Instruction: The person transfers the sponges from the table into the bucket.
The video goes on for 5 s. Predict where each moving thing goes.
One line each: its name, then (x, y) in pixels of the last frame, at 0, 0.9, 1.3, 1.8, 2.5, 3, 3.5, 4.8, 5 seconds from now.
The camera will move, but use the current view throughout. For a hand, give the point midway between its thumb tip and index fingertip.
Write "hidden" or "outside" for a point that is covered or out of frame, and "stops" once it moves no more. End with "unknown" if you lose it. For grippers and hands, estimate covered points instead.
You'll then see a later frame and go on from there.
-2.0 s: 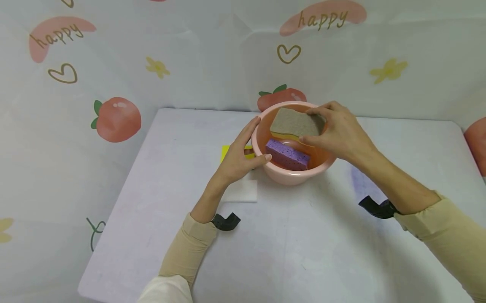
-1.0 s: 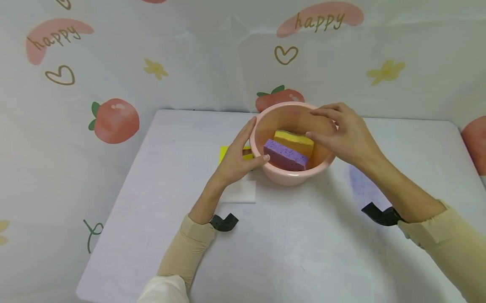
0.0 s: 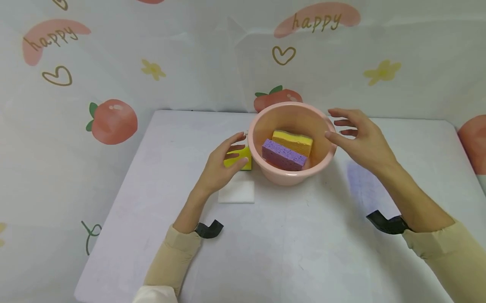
white sponge: (236, 192) (236, 192) (236, 192) (236, 192) (236, 193) (236, 194) (239, 199) (255, 186) (261, 178)
left hand: (243, 147) (229, 175) (228, 188) (229, 195) (232, 196) (232, 196) (232, 201) (247, 186) (251, 176)
right hand: (326, 121) (329, 132) stops

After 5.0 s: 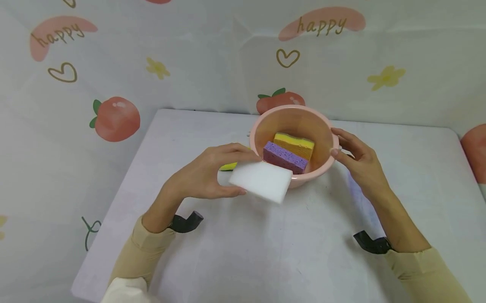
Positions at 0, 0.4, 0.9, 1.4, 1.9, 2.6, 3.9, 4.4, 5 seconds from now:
white sponge: (261, 180) (269, 155) (279, 143) (291, 132) (297, 131) (300, 132) (296, 143) stops
left hand: (251, 178) (260, 154) (270, 139) (281, 130) (288, 129) (292, 129) (296, 130) (287, 127) (273, 127)

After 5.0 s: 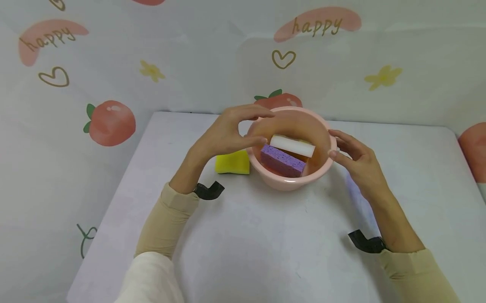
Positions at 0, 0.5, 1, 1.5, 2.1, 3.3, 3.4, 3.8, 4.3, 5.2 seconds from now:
left hand: (269, 130) (253, 130) (240, 136) (233, 142) (227, 150) (227, 161) (227, 161) (226, 160) (223, 159) (216, 162)

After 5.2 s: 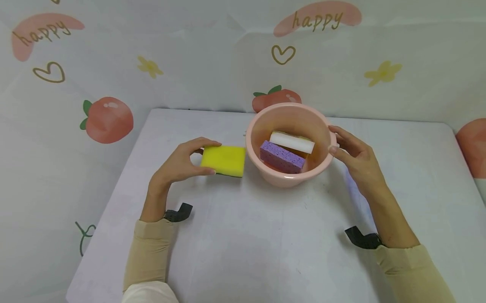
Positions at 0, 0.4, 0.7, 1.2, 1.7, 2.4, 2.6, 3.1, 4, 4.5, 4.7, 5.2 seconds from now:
bright yellow sponge with dark green pad: (223, 161) (220, 165) (217, 164) (220, 155) (228, 142) (249, 128) (253, 126) (266, 124) (286, 127) (293, 130) (295, 131) (296, 134)
left hand: (215, 159) (210, 163) (207, 162) (208, 152) (215, 141) (237, 125) (242, 122) (255, 120) (276, 121) (284, 124) (286, 125) (290, 124)

